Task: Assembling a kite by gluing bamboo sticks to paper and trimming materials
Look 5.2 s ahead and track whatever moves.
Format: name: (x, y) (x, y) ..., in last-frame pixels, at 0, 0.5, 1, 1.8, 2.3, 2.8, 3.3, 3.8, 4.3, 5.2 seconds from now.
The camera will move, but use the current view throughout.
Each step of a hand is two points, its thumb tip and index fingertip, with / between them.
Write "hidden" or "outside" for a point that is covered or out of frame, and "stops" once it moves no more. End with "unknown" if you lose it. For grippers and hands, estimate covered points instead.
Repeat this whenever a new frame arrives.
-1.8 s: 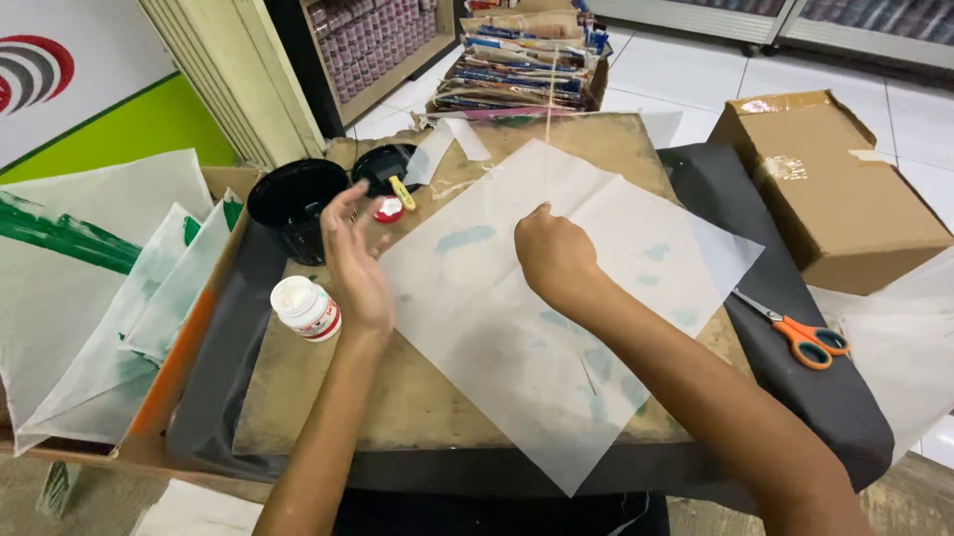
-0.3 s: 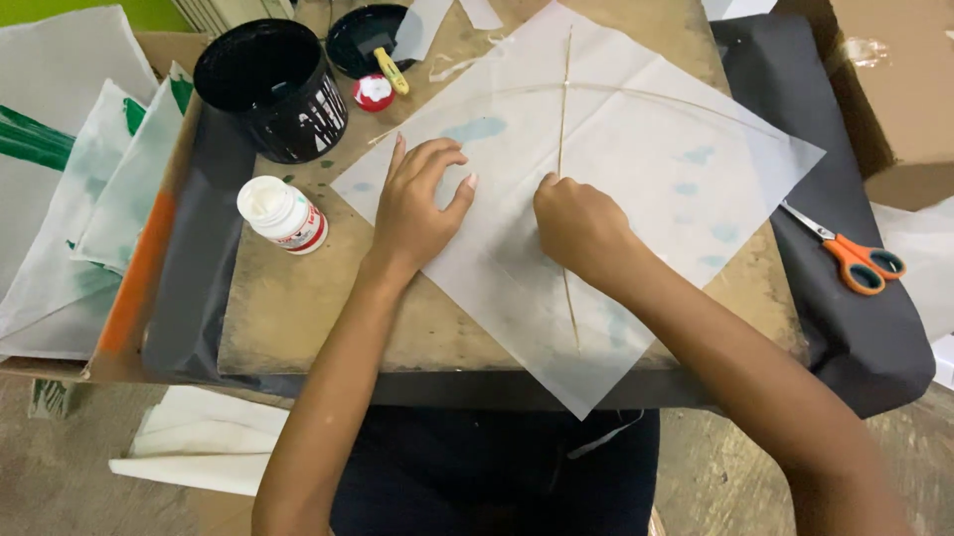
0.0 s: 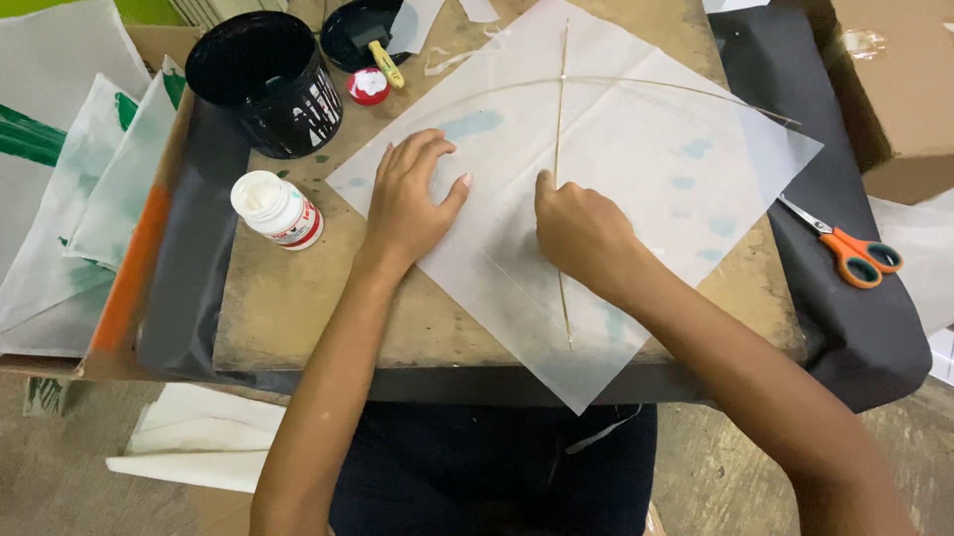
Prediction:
left hand: (466, 179)/(454, 151) (450, 182)/(427, 144) (437, 170)/(416, 136) (442, 174)/(411, 138) (440, 175)/(405, 139) (443, 180)/(405, 142) (438, 176)/(404, 141) (394, 161)/(396, 150) (400, 144)/(348, 117) (479, 222)/(449, 154)
right hand: (563, 220)/(555, 186) (567, 236)/(553, 187) (578, 238)/(561, 192) (563, 233)/(546, 195) (553, 244)/(543, 201) (558, 248)/(541, 206) (555, 248)/(539, 205) (561, 243)/(550, 190) (581, 232)/(555, 165) (608, 188)/(592, 118)

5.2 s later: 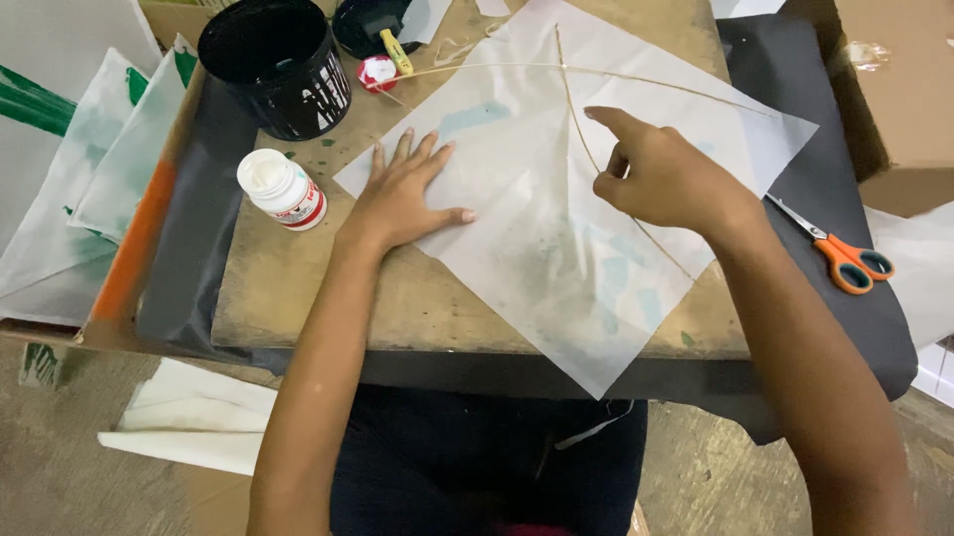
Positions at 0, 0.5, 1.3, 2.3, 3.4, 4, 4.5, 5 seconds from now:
crossed bamboo kite frame: (578, 131) (595, 115) (585, 133) (558, 164) stops
left hand: (480, 213)/(453, 145) (466, 205)/(444, 147) (332, 118)/(348, 98) (379, 136)/(373, 123) (404, 163)/(390, 152) (407, 169)/(392, 156) (403, 168)/(390, 158) (412, 154)/(391, 138)
right hand: (608, 183)/(595, 114) (632, 153)/(602, 81) (616, 236)/(587, 163) (578, 260)/(551, 196) (565, 250)/(553, 204) (560, 256)/(549, 205) (561, 252)/(540, 210) (551, 255)/(544, 212)

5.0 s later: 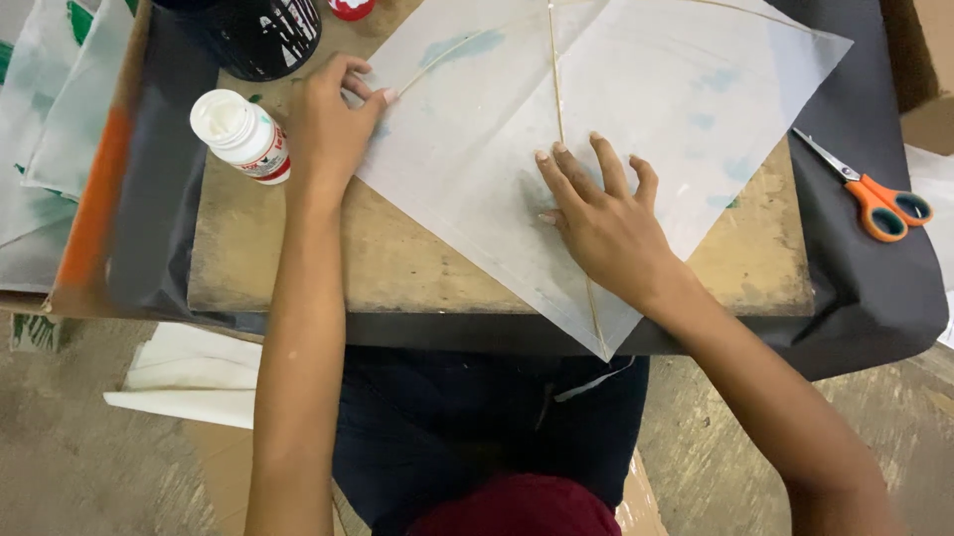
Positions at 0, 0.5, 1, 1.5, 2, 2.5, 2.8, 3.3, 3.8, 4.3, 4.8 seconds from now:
left hand: (394, 93)/(369, 74) (404, 104)/(390, 82) (437, 92)/(431, 58) (555, 122)/(562, 51) (575, 96)/(568, 26) (568, 50)/(570, 2) (533, 24)/outside (547, 48)/outside (560, 70)/outside (558, 67)/outside (544, 61)/outside
right hand: (553, 208)/(544, 159) (556, 209)/(544, 159) (567, 213)/(548, 159) (552, 226)/(543, 168) (552, 225)/(544, 177) (561, 211)/(544, 158) (587, 122)/(567, 76) (560, 163)/(543, 94) (572, 241)/(555, 164) (584, 288)/(562, 220) (608, 205)/(600, 113)

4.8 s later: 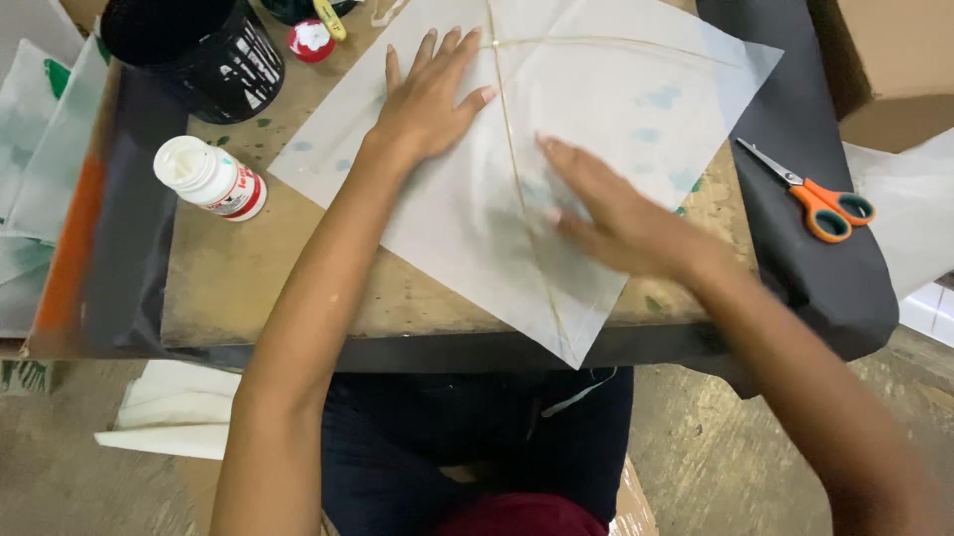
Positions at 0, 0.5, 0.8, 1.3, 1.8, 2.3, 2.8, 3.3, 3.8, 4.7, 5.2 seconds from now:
crossed bamboo kite frame: (507, 124) (506, 112) (505, 106) (520, 114) (518, 103) (513, 93) (515, 89) (516, 96) (520, 107) (515, 100) (513, 96)
white translucent kite paper sheet: (525, 138) (524, 114) (521, 110) (536, 120) (535, 105) (531, 95) (535, 95) (538, 106) (538, 115) (536, 112) (532, 108)
left hand: (490, 88)/(476, 31) (485, 87)/(468, 29) (483, 70)/(466, 16) (509, 77)/(493, 23) (506, 58)/(487, 12) (524, 114)/(522, 60) (525, 177)/(541, 116) (519, 158)/(529, 101) (522, 158)/(527, 101) (518, 146)/(528, 88) (520, 148)/(526, 90)
right hand: (553, 220)/(536, 134) (522, 130)/(522, 64) (519, 117)/(514, 55) (552, 138)/(554, 74) (549, 120)/(549, 60) (549, 133)/(540, 69) (533, 238)/(511, 177) (554, 250)/(526, 197) (563, 294)/(533, 244) (578, 249)/(557, 176) (555, 266)/(523, 217)

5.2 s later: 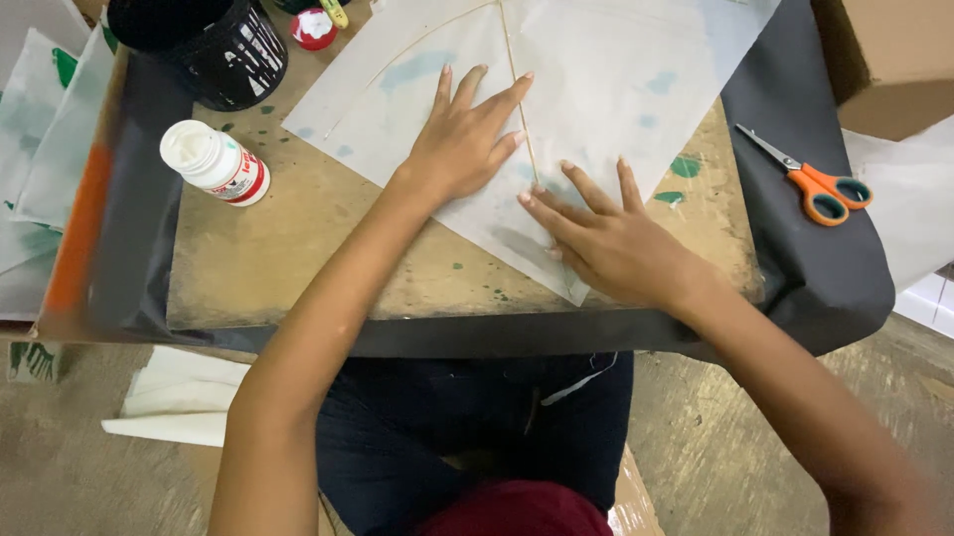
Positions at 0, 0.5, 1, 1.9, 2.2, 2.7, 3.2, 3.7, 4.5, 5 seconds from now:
crossed bamboo kite frame: (516, 82) (519, 87) (518, 88) (519, 82) (520, 85) (518, 91) (521, 86) (523, 101) (527, 118) (526, 118)
white translucent kite paper sheet: (534, 92) (534, 95) (533, 94) (536, 90) (537, 92) (535, 99) (539, 101) (539, 112) (539, 132) (539, 132)
left hand: (523, 134)/(529, 77) (522, 131)/(529, 72) (523, 131)/(529, 74) (509, 105)/(527, 78) (500, 87)/(521, 65) (496, 85)/(521, 56) (495, 65)/(525, 27) (488, 4)/outside outside outside
right hand: (556, 250)/(524, 201) (561, 290)/(541, 221) (559, 299)/(543, 215) (572, 191)/(536, 129) (561, 166)/(529, 127) (518, 172)/(498, 126) (520, 189)/(501, 135) (528, 95)/(508, 45) (515, 55)/(502, 5) (514, 66)/outside

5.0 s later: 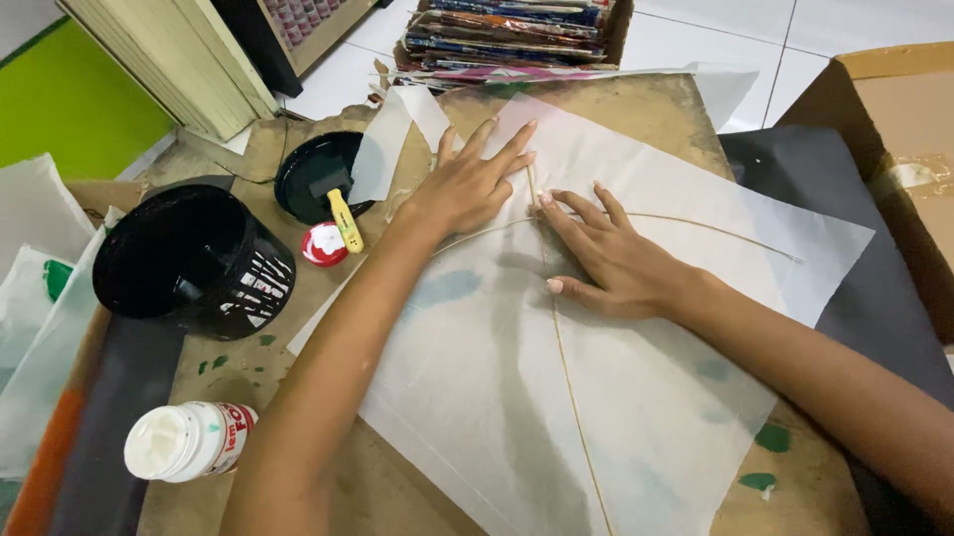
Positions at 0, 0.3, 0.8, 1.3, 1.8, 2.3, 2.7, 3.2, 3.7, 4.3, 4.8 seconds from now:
left hand: (502, 185)/(535, 126) (506, 173)/(537, 113) (504, 173)/(543, 122) (520, 163)/(547, 109) (471, 163)/(499, 112) (507, 329)/(527, 292) (467, 435)/(485, 401) (387, 474)/(397, 447) (113, 502)/(122, 471) (135, 383)/(160, 353) (128, 373)/(169, 330)
right hand: (546, 288)/(539, 205) (546, 284)/(541, 201) (546, 282)/(544, 195) (551, 277)/(544, 189) (541, 237)/(533, 154) (617, 425)/(592, 330) (621, 495)/(597, 413) outside/(474, 495) outside/(193, 497) (210, 481)/(212, 452) (253, 479)/(251, 444)

